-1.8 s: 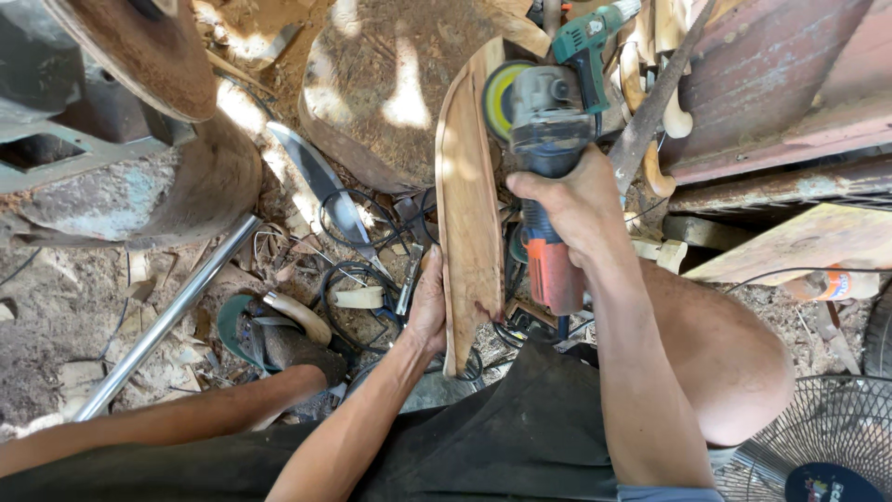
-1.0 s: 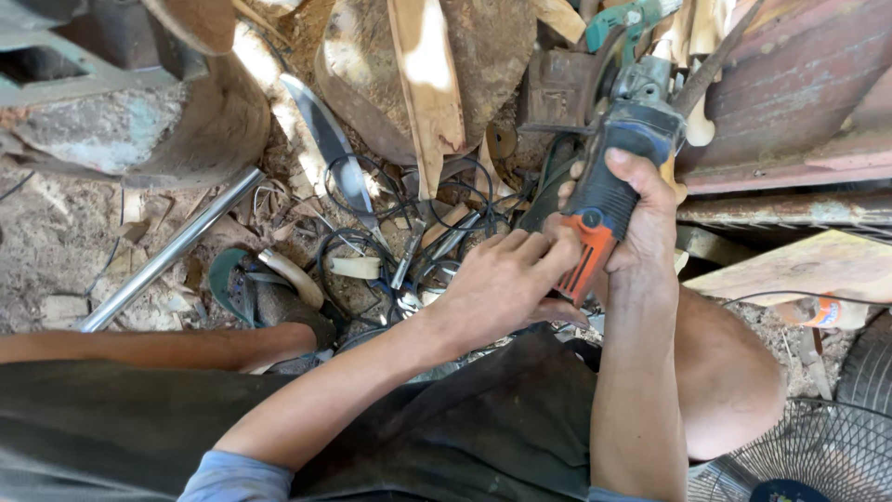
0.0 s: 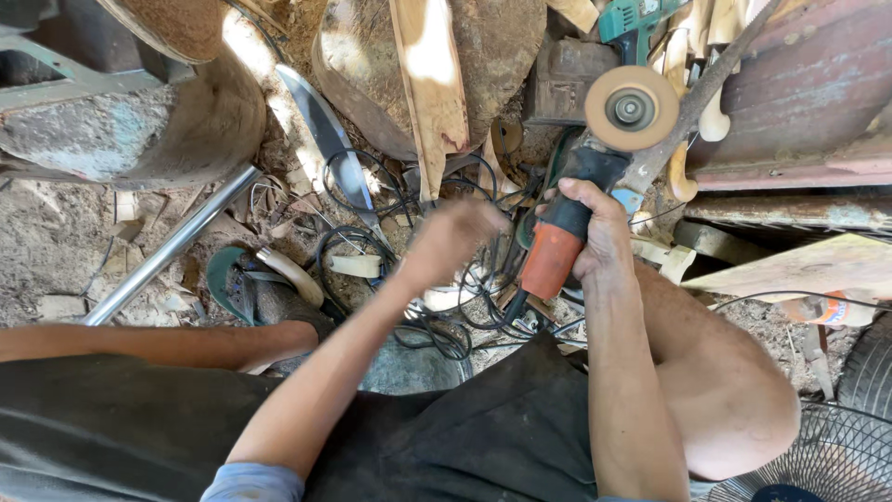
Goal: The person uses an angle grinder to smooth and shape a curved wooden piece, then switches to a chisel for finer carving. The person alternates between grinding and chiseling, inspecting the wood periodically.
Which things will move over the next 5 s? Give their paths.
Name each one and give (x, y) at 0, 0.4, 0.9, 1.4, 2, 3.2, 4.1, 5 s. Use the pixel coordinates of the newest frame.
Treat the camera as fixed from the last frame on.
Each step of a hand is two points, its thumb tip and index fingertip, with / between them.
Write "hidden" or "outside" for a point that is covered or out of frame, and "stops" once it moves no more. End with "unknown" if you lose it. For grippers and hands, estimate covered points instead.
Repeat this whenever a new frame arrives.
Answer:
orange and black angle grinder: (583, 192) (549, 159) (470, 95) (542, 116) (424, 273) hidden (274, 213) outside
curved wooden sheath piece: (431, 77) (411, 43) (306, 153) (331, 126) (262, 198) (147, 167) (198, 200) (15, 190)
left hand: (495, 225)/(498, 218) (409, 133)/(407, 124) (312, 274)/(312, 218) (320, 277)/(314, 214) (264, 287)/(248, 231) (237, 337)/(241, 271) (246, 371)/(266, 293) (269, 321)/(276, 212)
right hand: (569, 184)/(564, 184) (537, 169)/(531, 173) (501, 103)/(499, 109) (531, 144)/(536, 147) (428, 288)/(432, 266) (291, 277)/(303, 265) (335, 262)/(343, 255) (422, 269)/(427, 277)

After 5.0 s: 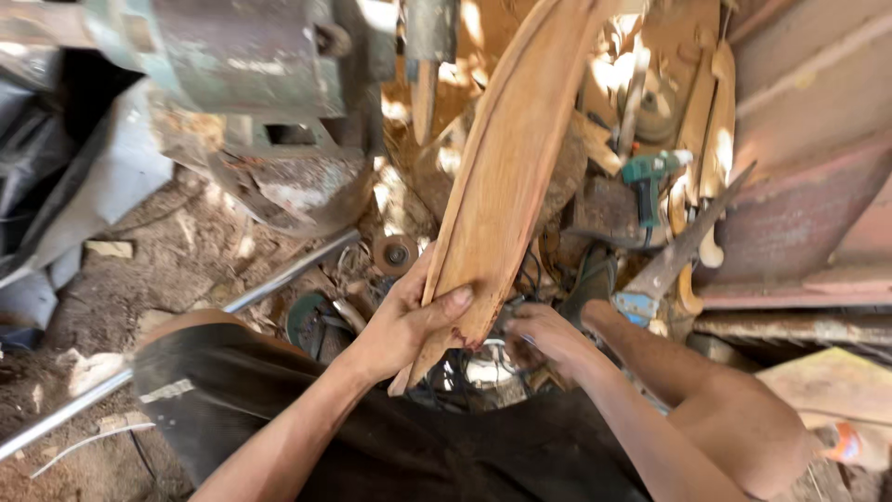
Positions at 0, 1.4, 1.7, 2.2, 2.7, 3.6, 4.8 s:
curved wooden sheath piece: (505, 174) (264, 201) (307, 204) (295, 220) (294, 210) (279, 227) (218, 293)
large curved steel knife blade: hidden (302, 173) (314, 159) (290, 185) (276, 177) (282, 207) (312, 414)
left hand: (467, 299)/(465, 242) (193, 195)/(315, 151) (246, 222)/(353, 185) (215, 212)/(326, 165) (218, 208)/(313, 165) (209, 182)/(255, 168) (207, 240)/(243, 206)
right hand: (507, 324)/(509, 332) (434, 334)/(441, 345) (423, 294)/(419, 302) (427, 324)/(419, 344) (426, 329)/(416, 346) (425, 356)/(395, 361) (398, 375)/(396, 382)

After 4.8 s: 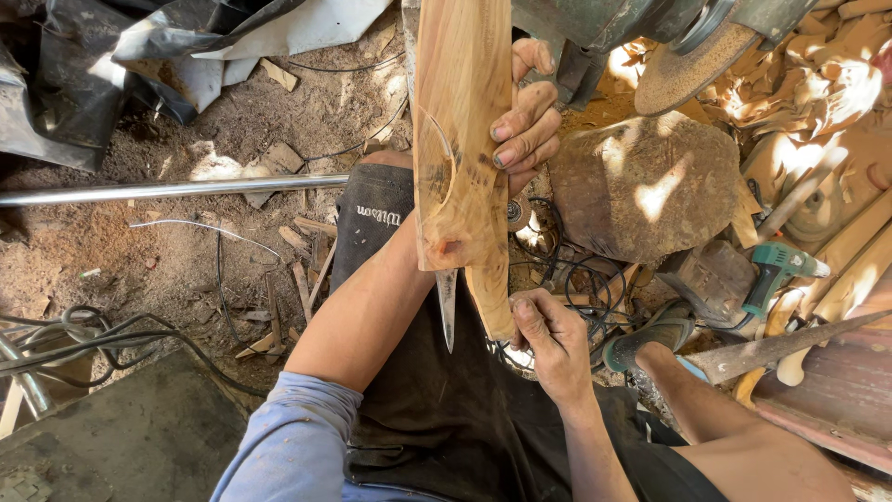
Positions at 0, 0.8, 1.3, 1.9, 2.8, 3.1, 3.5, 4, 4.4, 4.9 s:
curved wooden sheath piece: (463, 139) (516, 148) (540, 126) (527, 138) (542, 142) (541, 135) (529, 160) (438, 122) (428, 129) (431, 130)
large curved steel knife blade: (446, 290) (538, 127) (559, 100) (544, 104) (552, 127) (550, 119) (539, 140) (432, 129) (421, 132) (424, 119)
left hand: (492, 87)/(537, 75) (481, 58)/(530, 51) (497, 65)/(584, 83) (554, 129)/(549, 108) (562, 125)/(570, 128) (545, 111)/(559, 115) (541, 104)/(548, 90) (392, 32)/(428, 66) (378, 39)/(412, 62) (383, 40)/(416, 52)
right hand: (523, 304)/(506, 310) (543, 302)/(532, 303) (546, 297)/(528, 307) (549, 301)/(530, 303) (574, 291)/(556, 283) (563, 288)/(557, 283) (568, 310)/(565, 293) (552, 294)/(523, 284) (536, 289)/(509, 286) (564, 293)/(526, 281)

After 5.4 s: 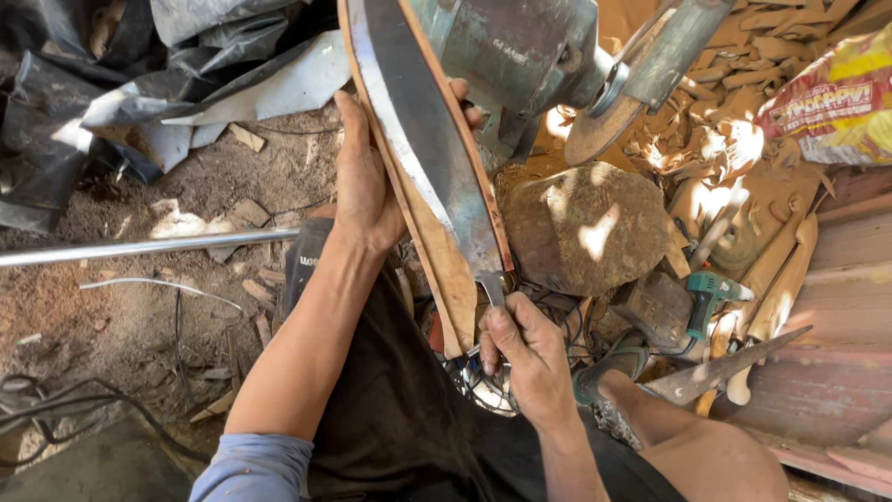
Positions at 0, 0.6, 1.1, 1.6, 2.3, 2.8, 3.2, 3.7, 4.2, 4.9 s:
curved wooden sheath piece: (415, 160) (435, 174) (471, 170) (469, 171) (435, 169) (458, 193) (454, 193) (454, 197) (452, 187) (488, 189)
large curved steel knife blade: (422, 132) (448, 157) (476, 141) (471, 138) (450, 174) (463, 162) (457, 161) (462, 165) (457, 158) (493, 161)
left hand: (340, 93)/(433, 68) (384, 99)/(482, 101) (416, 128)/(509, 116) (409, 131)/(503, 113) (377, 117)/(472, 97) (400, 129)/(488, 114) (401, 127)/(496, 119) (400, 123)/(493, 116) (394, 124)/(481, 112) (440, 143)/(527, 133)
right hand: (498, 309)/(486, 332) (518, 331)/(507, 366) (521, 327)/(505, 355) (520, 329)/(500, 351) (517, 355)/(506, 381) (519, 316)/(502, 339) (512, 319)/(495, 339) (511, 325)/(498, 345) (520, 326)/(496, 343) (522, 335)/(516, 357)

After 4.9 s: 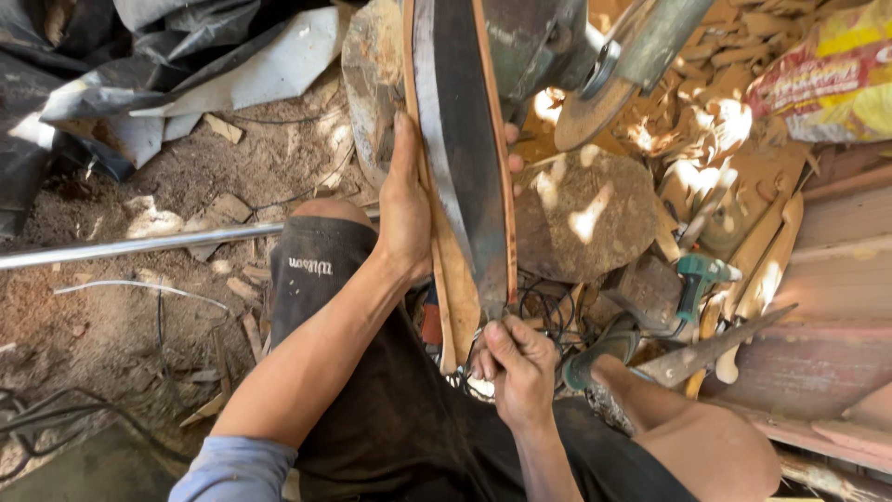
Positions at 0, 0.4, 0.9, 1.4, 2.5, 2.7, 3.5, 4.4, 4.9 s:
curved wooden sheath piece: (453, 167) (437, 180) (413, 174) (427, 155) (329, 166) (334, 179) (320, 202) (649, 252) (621, 285)
large curved steel knife blade: (464, 139) (444, 148) (424, 154) (433, 124) (367, 354) (365, 359) (342, 356) (652, 243) (639, 288)
left hand: (397, 118)/(492, 106) (379, 115)/(479, 104) (347, 95)/(439, 81) (366, 114)/(472, 99) (334, 133)/(385, 127) (356, 126)/(389, 126) (326, 118)/(374, 121) (552, 227)/(544, 249) (620, 227)/(617, 233)
right hand: (498, 319)/(493, 342) (491, 326)/(481, 347) (486, 344)/(478, 364) (498, 313)/(484, 330) (491, 316)/(471, 314) (478, 324)/(462, 328) (468, 336)/(463, 340) (486, 393)/(493, 397) (519, 405)/(538, 387)

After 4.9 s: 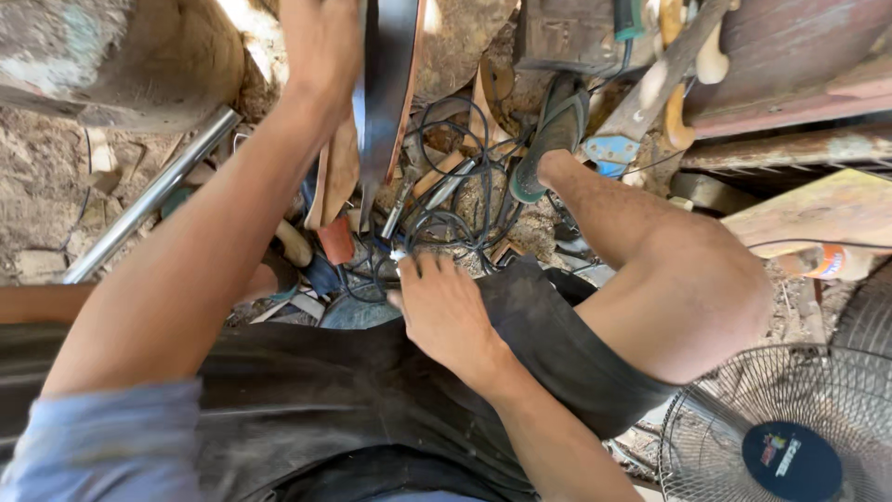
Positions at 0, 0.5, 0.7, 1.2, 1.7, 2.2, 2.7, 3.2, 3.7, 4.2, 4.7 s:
orange and black angle grinder: (329, 223) (329, 223) (329, 223) (329, 223) (329, 223) (329, 223) (306, 194) (283, 205) (256, 123) (282, 114) (290, 88)
curved wooden sheath piece: (365, 91) (401, 45) (371, 34) (371, 15) stops
large curved steel knife blade: (386, 77) (418, 25) (390, 8) outside stops
green electric drill: (629, 17) (629, 17) (629, 17) (629, 17) (629, 17) (629, 17) (629, 17) (629, 17) (629, 17) outside outside
left hand: outside outside (413, 38)/(418, 7) (300, 221)/(296, 199) (234, 268)/(223, 241) (274, 261)/(260, 252) (335, 190)/(277, 189) (309, 220)/(265, 223) (284, 141)/(230, 113) (312, 136)/(252, 129) (298, 137)/(261, 143)
right hand: (392, 297)/(406, 262) (406, 323)/(412, 285) (391, 312)/(397, 277) (385, 278)/(390, 247) (465, 213)/(477, 189) (505, 242)/(504, 205) (509, 250)/(495, 204) (548, 190)/(544, 150) outside outside outside

